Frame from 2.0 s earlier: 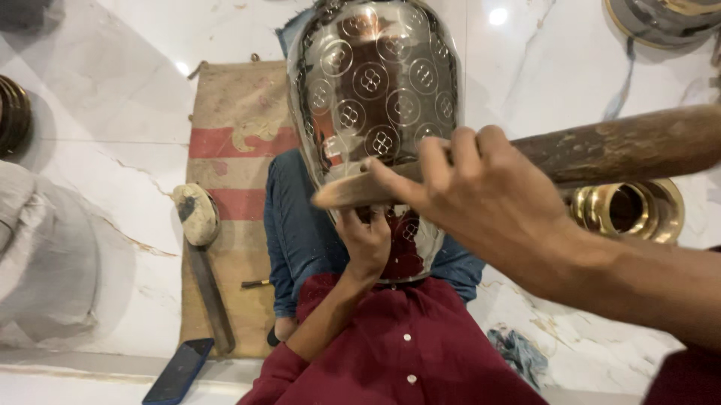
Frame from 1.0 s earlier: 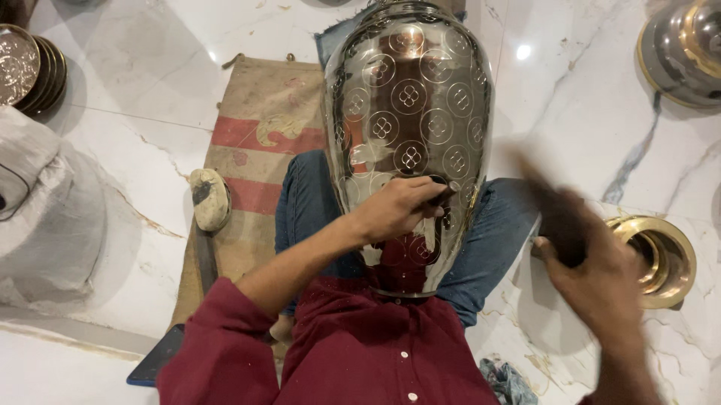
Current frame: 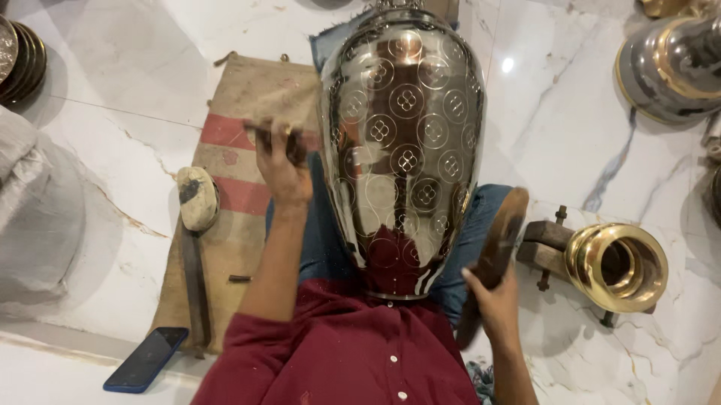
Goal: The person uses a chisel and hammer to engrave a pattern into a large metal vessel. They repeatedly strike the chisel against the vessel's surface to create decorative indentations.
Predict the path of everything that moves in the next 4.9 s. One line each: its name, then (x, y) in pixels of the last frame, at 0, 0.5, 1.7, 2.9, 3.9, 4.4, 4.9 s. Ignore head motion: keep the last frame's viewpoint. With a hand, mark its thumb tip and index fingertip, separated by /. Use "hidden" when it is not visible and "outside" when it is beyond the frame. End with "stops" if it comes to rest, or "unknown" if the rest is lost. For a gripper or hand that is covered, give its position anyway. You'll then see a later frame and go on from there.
long wooden mallet stick: (491, 268) (469, 248) (504, 255) (524, 190) (580, 244) (541, 200) (506, 155)
small metal chisel: (270, 132) (288, 156) (434, 174) (383, 172) (443, 175) (425, 160) (372, 174)
left hand: (274, 112)/(268, 106) (273, 125)/(275, 120) (428, 189)/(453, 160) (406, 176)/(400, 162) (430, 189)/(464, 170) (421, 175)/(439, 153) (392, 172)/(383, 162)
right hand: (464, 266)/(482, 252) (454, 233)/(458, 215) (501, 274)/(510, 224) (514, 200)/(474, 134) (506, 244)/(540, 235) (520, 218)/(554, 155) (487, 161)/(447, 112)

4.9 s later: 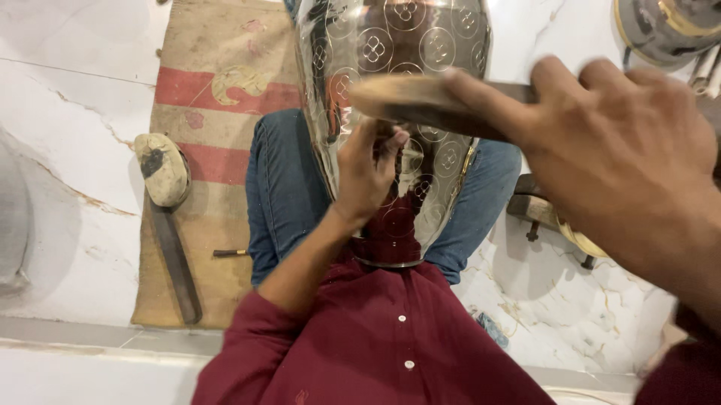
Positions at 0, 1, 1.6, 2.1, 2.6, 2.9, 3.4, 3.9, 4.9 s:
long wooden mallet stick: (558, 115) (580, 107) (587, 122) (544, 189) (518, 198) (606, 170) (561, 159) (542, 147) (562, 129)
small metal chisel: (382, 137) (375, 149) (412, 115) (452, 133) (433, 124) (444, 131) (427, 126) (368, 162) (385, 146)
left hand: (406, 134)/(394, 123) (394, 135)/(371, 119) (426, 132)/(421, 108) (443, 155)/(464, 130) (429, 144)/(453, 110) (435, 153)/(460, 118) (428, 147)/(442, 113) (392, 152)/(378, 139) (408, 143)/(397, 132)
right hand: (532, 122)/(487, 62) (486, 109)/(401, 63) (552, 130)/(545, 47) (530, 189)/(571, 141) (505, 211)/(532, 152) (541, 181)/(582, 162) (531, 166)/(555, 92) (459, 129)/(399, 78) (525, 115)/(444, 54)

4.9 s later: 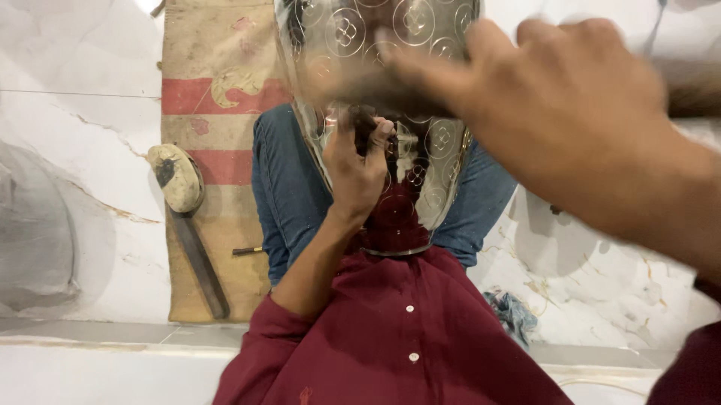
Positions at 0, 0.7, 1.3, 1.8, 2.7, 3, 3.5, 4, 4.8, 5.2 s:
long wooden mallet stick: (535, 88) (573, 124) (514, 196) (508, 183) (539, 83) (473, 54) (443, 103) (526, 66) (570, 90) (589, 113)
small metal chisel: (363, 130) (429, 114) (445, 145) (437, 117) (371, 97) (348, 113) (343, 165) (354, 131) (392, 107) (412, 102)
left hand: (386, 124)/(373, 113) (426, 138)/(448, 101) (431, 158)/(462, 142) (424, 138)/(453, 109) (391, 113)/(378, 79) (372, 114)/(361, 96) (352, 137)/(335, 129) (378, 120)/(355, 112) (413, 116)/(404, 100) (421, 118)/(422, 84)
right hand: (492, 77)/(387, 21) (544, 163)/(554, 105) (503, 205)/(555, 179) (503, 204)/(518, 149) (527, 98)/(503, 35) (489, 88)/(396, 25) (396, 120)/(297, 99) (470, 80)/(394, 23) (537, 104)/(486, 34) (551, 118)/(558, 32)

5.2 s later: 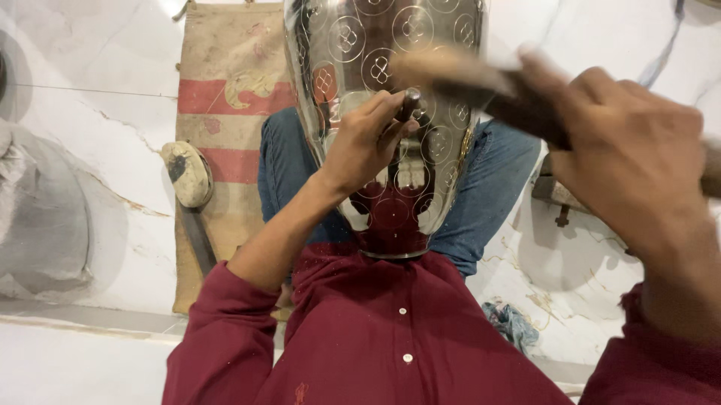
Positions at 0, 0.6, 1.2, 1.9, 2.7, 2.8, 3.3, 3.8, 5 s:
long wooden mallet stick: (575, 124) (579, 179) (498, 219) (520, 245) (548, 247) (475, 228) (538, 238) (496, 231) (501, 202)
small metal chisel: (406, 108) (444, 135) (287, 75) (420, 200) (361, 220) (367, 215) (402, 184) (435, 197) (360, 200)
left hand: (415, 124)/(415, 91) (435, 154)/(463, 130) (317, 84)/(305, 67) (411, 216)/(435, 189) (373, 212)/(368, 197) (377, 213)/(371, 200) (412, 197)/(416, 171) (418, 215)/(453, 192) (380, 199)/(370, 182)
right hand: (539, 128)/(543, 43) (510, 201)/(561, 172) (486, 225)/(526, 185) (501, 247)/(519, 205) (467, 226)/(384, 203) (453, 227)/(384, 195) (518, 246)/(523, 196) (498, 248)/(507, 209) (496, 207)/(415, 163)

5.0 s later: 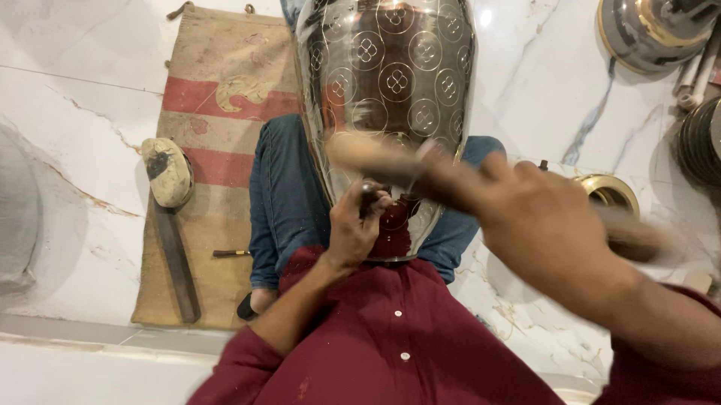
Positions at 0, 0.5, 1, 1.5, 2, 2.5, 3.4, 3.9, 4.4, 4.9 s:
long wooden mallet stick: (507, 200) (517, 196) (534, 192) (511, 192) (543, 222) (510, 233) (526, 245) (486, 225) (546, 208) (486, 208)
small metal chisel: (367, 200) (353, 212) (365, 216) (386, 193) (430, 199) (414, 190) (416, 207) (361, 231) (366, 212) (369, 226)
left hand: (387, 201)/(378, 184) (377, 201)/(364, 192) (381, 199)/(362, 184) (402, 199)/(399, 181) (420, 213)/(442, 193) (413, 209)/(428, 189) (407, 220)/(425, 202) (376, 216)/(370, 204) (386, 209)/(371, 198) (387, 211)/(376, 197)
right hand: (500, 206)/(433, 164) (482, 194)/(415, 159) (452, 194)/(391, 165) (510, 199)/(458, 159) (501, 242)/(529, 211) (491, 254)/(519, 210) (505, 242)/(521, 210) (461, 217)/(389, 193) (500, 200)/(445, 164) (483, 217)/(427, 174)

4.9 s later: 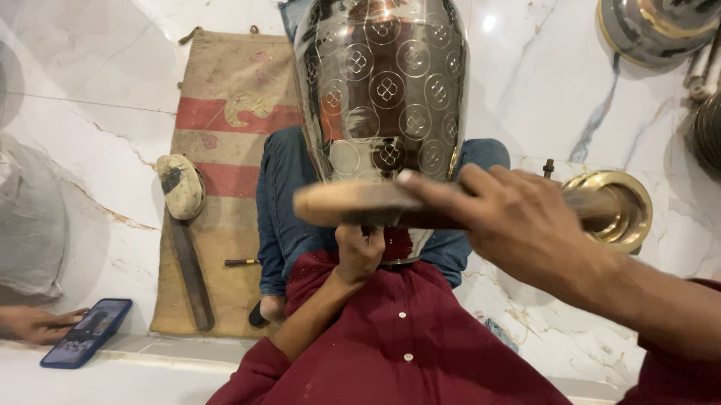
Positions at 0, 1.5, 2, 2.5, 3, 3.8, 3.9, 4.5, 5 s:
long wooden mallet stick: (473, 206) (500, 253) (497, 251) (509, 221) (521, 217) (498, 229) (455, 206) (526, 195) (491, 194)
small metal chisel: (366, 230) (437, 208) (425, 209) (410, 200) (374, 205) (352, 241) (354, 239) (364, 226) (372, 215)
left hand: (383, 214)/(372, 201) (425, 221)/(453, 210) (410, 226)/(439, 210) (399, 218)/(422, 195) (385, 207)/(385, 191) (366, 225)/(364, 219) (366, 219)/(365, 210) (375, 210)/(367, 194) (395, 204)/(388, 196)
right hand: (473, 216)/(413, 176) (485, 256)/(520, 232) (483, 258)/(505, 219) (489, 241)/(518, 209) (489, 213)/(455, 162) (413, 217)/(348, 210) (433, 205)/(367, 188) (450, 194)/(392, 173) (496, 200)/(436, 161)

